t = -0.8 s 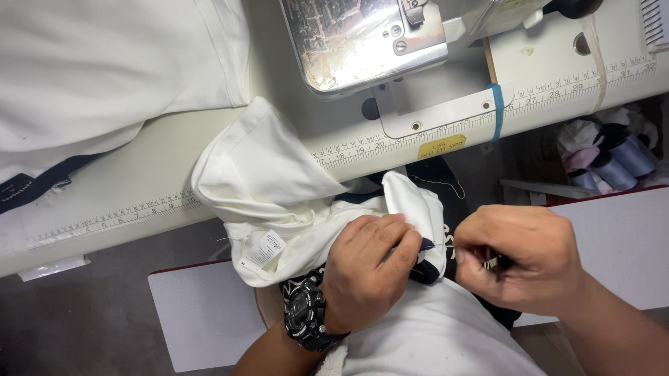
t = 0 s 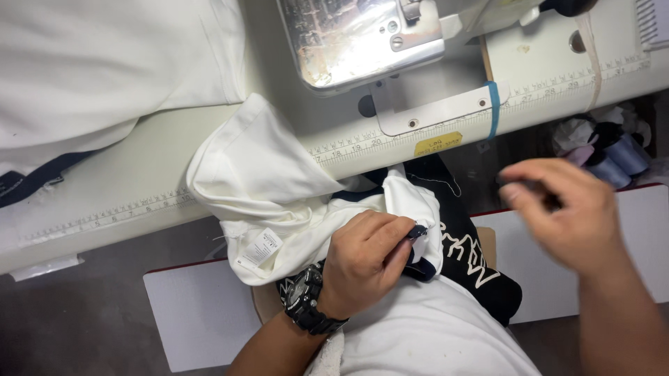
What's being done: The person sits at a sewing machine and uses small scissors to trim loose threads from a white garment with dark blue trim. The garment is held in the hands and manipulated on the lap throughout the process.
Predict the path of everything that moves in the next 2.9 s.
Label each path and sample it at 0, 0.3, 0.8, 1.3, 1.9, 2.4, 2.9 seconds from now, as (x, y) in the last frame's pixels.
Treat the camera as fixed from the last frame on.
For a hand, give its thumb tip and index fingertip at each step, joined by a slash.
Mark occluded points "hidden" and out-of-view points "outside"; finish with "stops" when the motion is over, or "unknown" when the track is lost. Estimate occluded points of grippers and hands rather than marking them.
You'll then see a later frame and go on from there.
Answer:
small black thread scissors: (539, 192) (510, 207) (451, 237) (445, 235) (475, 249) (447, 263) (468, 249)
left hand: (407, 237)/(411, 225) (411, 236)/(417, 228) (406, 232)/(410, 222) (408, 235)/(409, 221) (413, 236)/(414, 223) (418, 237)/(405, 246) (412, 235)/(406, 242)
right hand: (511, 187)/(506, 174) (441, 252)/(443, 210) (439, 254)/(440, 217) (438, 244)/(442, 212) (437, 241)/(436, 225) (448, 237)/(431, 232) (439, 228)/(431, 227)

